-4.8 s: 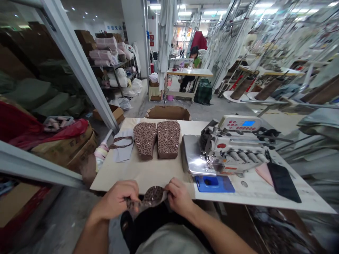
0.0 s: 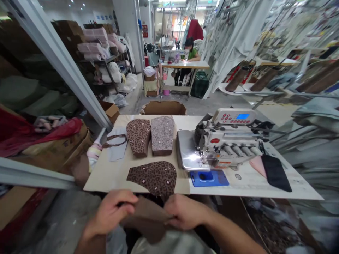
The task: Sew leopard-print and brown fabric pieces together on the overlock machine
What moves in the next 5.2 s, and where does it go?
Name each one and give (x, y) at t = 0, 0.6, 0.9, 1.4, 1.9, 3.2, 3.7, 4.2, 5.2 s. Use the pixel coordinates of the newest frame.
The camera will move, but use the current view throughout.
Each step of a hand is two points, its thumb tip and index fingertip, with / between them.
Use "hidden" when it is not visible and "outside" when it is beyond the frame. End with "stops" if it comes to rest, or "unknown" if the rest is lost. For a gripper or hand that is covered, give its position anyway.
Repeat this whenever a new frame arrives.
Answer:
leopard-print fabric piece: (154, 177) (149, 165) (150, 164) (144, 167) (166, 171) hidden hidden hidden hidden
leopard-print fabric piece with brown back: (148, 217) (152, 180) (152, 179) (148, 182) (164, 181) (192, 188) (193, 189) (199, 186) (193, 159)
left hand: (135, 203)/(139, 199) (130, 176)/(134, 174) (130, 176)/(133, 174) (132, 172)/(127, 171) (145, 167)/(140, 162) (197, 165)/(187, 155) (198, 173)/(201, 164) (201, 177)/(204, 167) (201, 168)/(203, 168)
right hand: (163, 215)/(166, 215) (172, 170)/(173, 171) (174, 169)/(172, 169) (167, 172)/(164, 171) (190, 181)/(191, 186) (204, 211)/(203, 209) (191, 207)/(187, 207) (199, 204)/(191, 202) (199, 174)/(196, 177)

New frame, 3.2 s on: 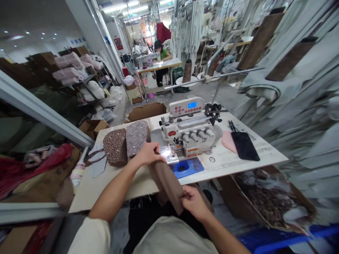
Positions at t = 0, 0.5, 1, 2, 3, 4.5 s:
leopard-print fabric piece with brown back: (168, 183) (169, 185) (174, 179) (165, 156) (160, 162) (193, 201)
left hand: (166, 161)/(156, 154) (168, 168)/(170, 160) (172, 171)/(173, 161) (168, 163)/(172, 163) (154, 169)/(152, 152) (176, 201)/(180, 196)
right hand: (179, 203)/(179, 201) (165, 202)/(165, 203) (172, 197)/(169, 197) (169, 169)/(170, 172) (174, 167)/(175, 169) (207, 208)/(213, 216)

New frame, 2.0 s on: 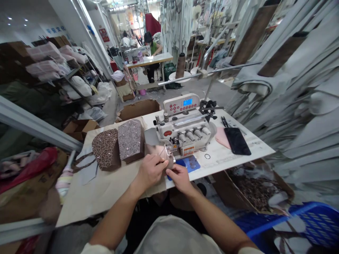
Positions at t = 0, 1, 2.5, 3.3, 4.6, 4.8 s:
leopard-print fabric piece with brown back: (161, 156) (156, 162) (189, 197) hidden hidden hidden
leopard-print fabric piece: (105, 147) (105, 147) (105, 147) (105, 146) (127, 190) (127, 191)
left hand: (164, 164)/(168, 163) (150, 170)/(147, 152) (173, 198)/(176, 193) (106, 162)/(108, 163) (126, 163)/(128, 157) (129, 156)/(131, 157)
right hand: (165, 169)/(166, 172) (170, 167)/(171, 169) (203, 202)/(209, 210) (179, 202)/(178, 205) (137, 202)/(141, 200) (140, 198)/(143, 201)

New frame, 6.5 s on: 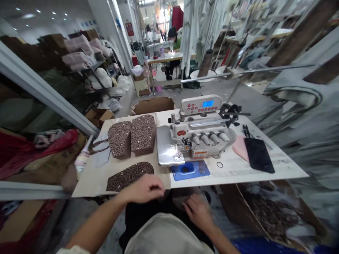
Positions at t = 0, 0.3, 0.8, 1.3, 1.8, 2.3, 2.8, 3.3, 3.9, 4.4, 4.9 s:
leopard-print fabric piece: (130, 176) (130, 176) (130, 176) (130, 167) (129, 167) hidden hidden hidden hidden hidden hidden
leopard-print fabric piece with brown back: (142, 132) (142, 131) (133, 206) (131, 182) (130, 181) (122, 184) (162, 178) (174, 180) (177, 181) (173, 168) (169, 149)
left hand: (161, 188)/(161, 190) (139, 145)/(139, 146) (114, 225)/(121, 224) (110, 185)/(116, 182) (113, 180)/(113, 178) (104, 178)/(102, 174) (140, 164)/(135, 161) (164, 154)/(164, 148) (176, 174)/(185, 165) (173, 164)/(179, 161) (174, 162)/(177, 161)
right hand: (185, 201)/(186, 206) (180, 203)/(179, 208) (151, 201)/(144, 199) (150, 170)/(149, 162) (146, 165)/(149, 163) (141, 174)/(144, 177) (184, 177)/(186, 181) (182, 195)/(181, 188) (170, 203)/(169, 199) (173, 186)/(174, 184) (174, 168)/(173, 171)

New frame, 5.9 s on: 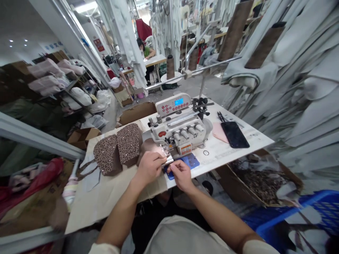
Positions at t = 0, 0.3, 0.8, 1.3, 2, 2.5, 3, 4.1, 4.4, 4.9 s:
leopard-print fabric piece with brown back: (154, 150) (156, 154) (158, 173) (203, 193) (193, 196) (182, 194) hidden hidden hidden hidden
leopard-print fabric piece: (105, 154) (105, 154) (105, 154) (105, 154) (105, 154) (105, 154) (103, 157) (123, 194) (126, 193) (120, 204)
leopard-print fabric piece with brown back: (129, 143) (129, 143) (129, 143) (129, 143) (129, 143) (129, 143) (129, 143) (129, 143) (129, 143) (130, 165)
left hand: (161, 160)/(167, 161) (148, 161)/(145, 148) (158, 185)/(158, 171) (191, 208)/(196, 200) (178, 201)/(180, 193) (169, 225)/(173, 212) (108, 169)/(109, 169) (103, 193)/(111, 188) (126, 159)/(129, 159) (127, 179)/(135, 181)
right hand: (170, 165)/(171, 167) (169, 167)/(170, 169) (167, 191)/(168, 194) (207, 198)/(203, 192) (207, 195)/(212, 204) (183, 197)/(185, 183) (182, 204)/(181, 197) (137, 207)/(142, 201) (141, 197)/(147, 197) (144, 189)/(143, 167)

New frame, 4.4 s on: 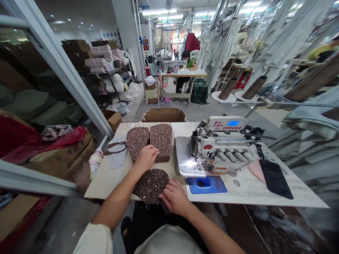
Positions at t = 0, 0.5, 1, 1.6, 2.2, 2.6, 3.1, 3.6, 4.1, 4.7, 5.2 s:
leopard-print fabric piece: (151, 186) (149, 194) (145, 173) (145, 170) (145, 177) hidden hidden hidden hidden hidden hidden
leopard-print fabric piece with brown back: (160, 140) (160, 161) (147, 189) (148, 187) (145, 189) (172, 186) (202, 194) (190, 193) (192, 193) (191, 177) (187, 158)
left hand: (157, 154)/(158, 154) (160, 173)/(164, 178) (127, 184)/(130, 183) (128, 181)/(129, 178) (128, 178)/(123, 173) (155, 175)/(144, 174) (186, 188)/(180, 179) (183, 167)/(182, 162) (193, 184)/(203, 177) (194, 178)/(204, 175) (195, 175)/(198, 175)
right hand: (160, 195)/(165, 199) (165, 190)/(171, 168) (163, 183)/(162, 174) (165, 176)/(164, 174) (163, 181)/(163, 182) (194, 185)/(193, 187) (228, 197)/(225, 196) (204, 209)/(201, 207) (186, 219)/(186, 217) (194, 200)/(193, 200) (195, 180)/(192, 183)

